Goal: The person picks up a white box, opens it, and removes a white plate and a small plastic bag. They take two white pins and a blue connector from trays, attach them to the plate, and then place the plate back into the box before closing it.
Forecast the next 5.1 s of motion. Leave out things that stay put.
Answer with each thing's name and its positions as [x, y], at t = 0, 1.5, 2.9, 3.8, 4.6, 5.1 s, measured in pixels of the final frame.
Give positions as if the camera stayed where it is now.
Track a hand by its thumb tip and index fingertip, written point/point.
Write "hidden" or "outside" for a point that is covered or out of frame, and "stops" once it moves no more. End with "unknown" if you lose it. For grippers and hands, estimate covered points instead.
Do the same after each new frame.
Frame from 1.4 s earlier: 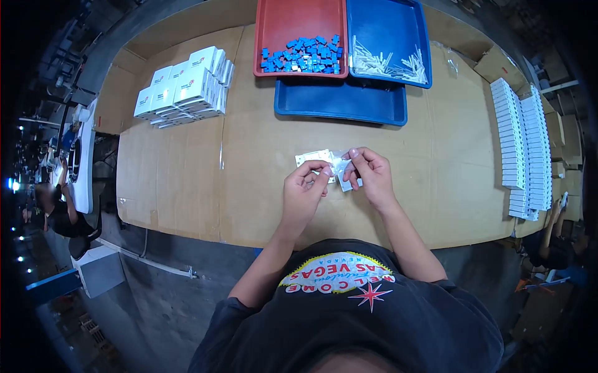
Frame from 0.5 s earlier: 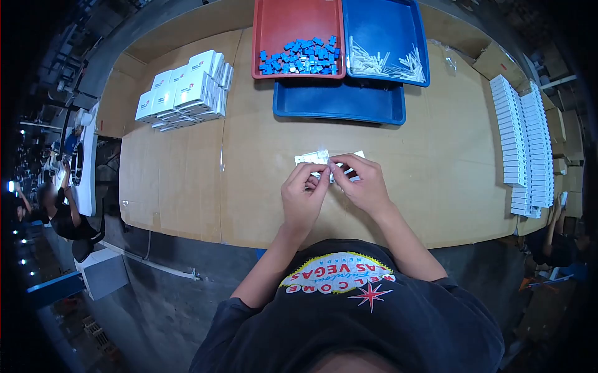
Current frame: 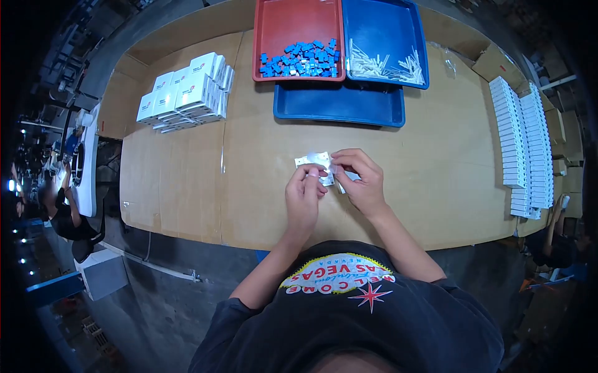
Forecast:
small clear plastic bag: [328, 173] [325, 188] [327, 184] [321, 202] [326, 197] [327, 189]
white pin: hidden hidden hidden hidden [397, 66] [336, 175]
left hand: [318, 169]/[324, 171] [339, 193]/[333, 173] [322, 182]/[338, 187] [316, 191]/[335, 193] [317, 184]/[338, 188] [316, 178]/[336, 179]
right hand: [337, 168]/[335, 162] [340, 177]/[338, 181] [332, 171]/[325, 179] [390, 75]/[387, 71] [394, 65]/[391, 62] [341, 175]/[341, 169]

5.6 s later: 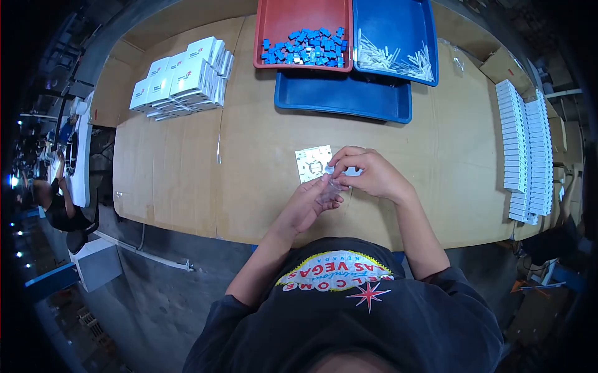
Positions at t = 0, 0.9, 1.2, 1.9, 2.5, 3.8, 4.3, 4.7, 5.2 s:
white pin: [331, 177] hidden hidden [327, 198] hidden hidden hidden hidden hidden
right hand: [340, 181]/[338, 177] [332, 175]/[328, 180] [325, 184]/[321, 189] [383, 95]/[380, 92] [388, 58]/[391, 56] [341, 184]/[338, 179] [333, 187]/[327, 191] [364, 134]/[358, 134] [405, 68]/[402, 65]

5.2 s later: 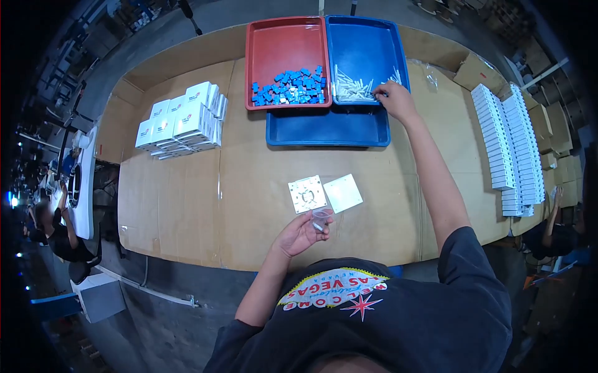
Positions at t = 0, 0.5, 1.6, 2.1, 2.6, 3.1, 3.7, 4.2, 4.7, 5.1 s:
small clear plastic bag: [320, 220] [323, 220] [325, 213] [322, 213] [323, 215] [323, 217] [324, 217] [325, 213] [321, 213] [317, 208]
left hand: [308, 210]/[329, 212] [312, 210]/[333, 213] [313, 203]/[330, 204] [312, 202]/[330, 203] [313, 203]/[329, 203] [313, 203]/[328, 203] [314, 203]/[329, 203] [312, 201]/[332, 202] [308, 202]/[329, 202] [304, 199]/[325, 196]
right hand: [379, 95]/[376, 92] [376, 95]/[375, 91] [340, 200]/[337, 196] [331, 203]/[328, 199] [324, 206]/[320, 210] [320, 205]/[318, 210] [321, 206]/[319, 210] [366, 108]/[363, 105] [360, 88]/[360, 84] [366, 108]/[366, 105]

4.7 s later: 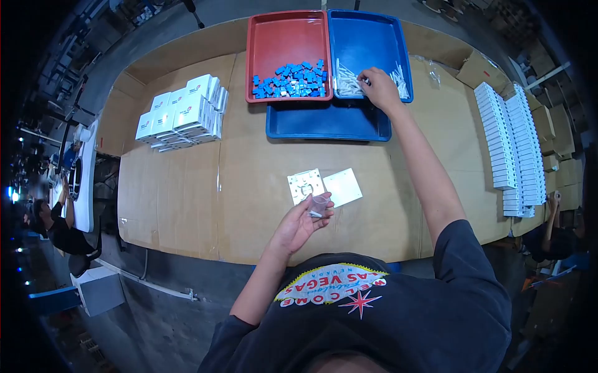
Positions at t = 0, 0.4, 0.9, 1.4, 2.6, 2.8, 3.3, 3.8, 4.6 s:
small clear plastic bag: [320, 207] [316, 201] [320, 200] [321, 203] [323, 193] [325, 194] [321, 207] stops
white pin: hidden [367, 99] [331, 181] [326, 190] hidden hidden hidden hidden hidden
right hand: [362, 82]/[361, 78] [367, 102]/[367, 98] [337, 180]/[335, 176] [331, 188]/[330, 184] [330, 185]/[324, 187] [329, 185]/[323, 185] [322, 196]/[319, 204] [323, 197]/[324, 208] [326, 194]/[318, 196]

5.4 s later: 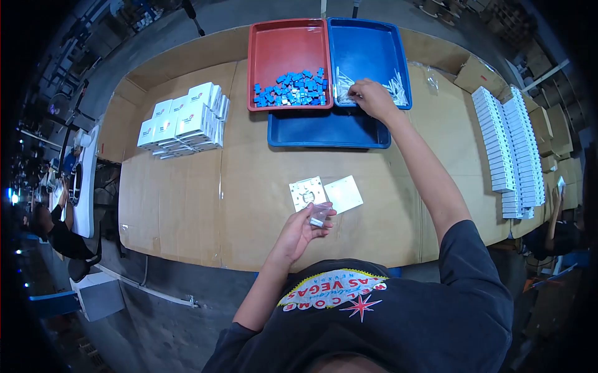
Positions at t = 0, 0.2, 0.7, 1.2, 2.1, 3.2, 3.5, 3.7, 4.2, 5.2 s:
small clear plastic bag: [320, 215] [320, 214] [335, 219] [319, 206] [321, 210] [323, 204] [320, 201] stops
white pin: hidden [367, 85] [399, 95] [333, 186] [321, 201] hidden hidden hidden hidden hidden
left hand: [308, 204]/[328, 206] [312, 205]/[328, 204] [332, 215]/[344, 212] [307, 197]/[324, 196] [311, 200]/[327, 201] [319, 202]/[331, 203] [314, 200]/[327, 202] [311, 199]/[315, 196] [304, 198]/[306, 193] [309, 198]/[309, 193]
right hand: [354, 95]/[352, 93] [364, 85]/[362, 81] [394, 92]/[388, 87] [343, 186]/[339, 184] [326, 201]/[324, 199] [325, 197]/[322, 193] stops

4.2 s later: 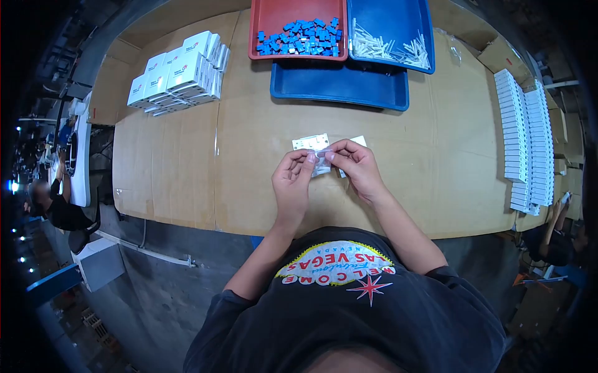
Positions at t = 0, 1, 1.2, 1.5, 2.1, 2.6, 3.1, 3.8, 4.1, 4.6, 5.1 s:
small clear plastic bag: [320, 163] [323, 164] [324, 166] [326, 168] [328, 171] [330, 171] [328, 158] [333, 158] [333, 157] [327, 157] [324, 158]
left hand: [308, 157]/[311, 152] [314, 158]/[314, 153] [313, 159]/[314, 154] [316, 161]/[317, 156] [318, 161]/[319, 157] [317, 159]/[324, 160] [310, 157]/[319, 155] [318, 163]/[318, 156] [318, 162]/[318, 158] [314, 161]/[314, 158] [312, 159]/[310, 149]
right hand: [329, 156]/[327, 152] [330, 154]/[328, 153] [331, 155]/[328, 154] [329, 157]/[327, 154] [329, 161]/[326, 157] [333, 160]/[332, 160] [342, 159]/[336, 150] [327, 167]/[322, 149] [325, 165]/[322, 148] [328, 159]/[323, 144] [333, 155]/[326, 142]

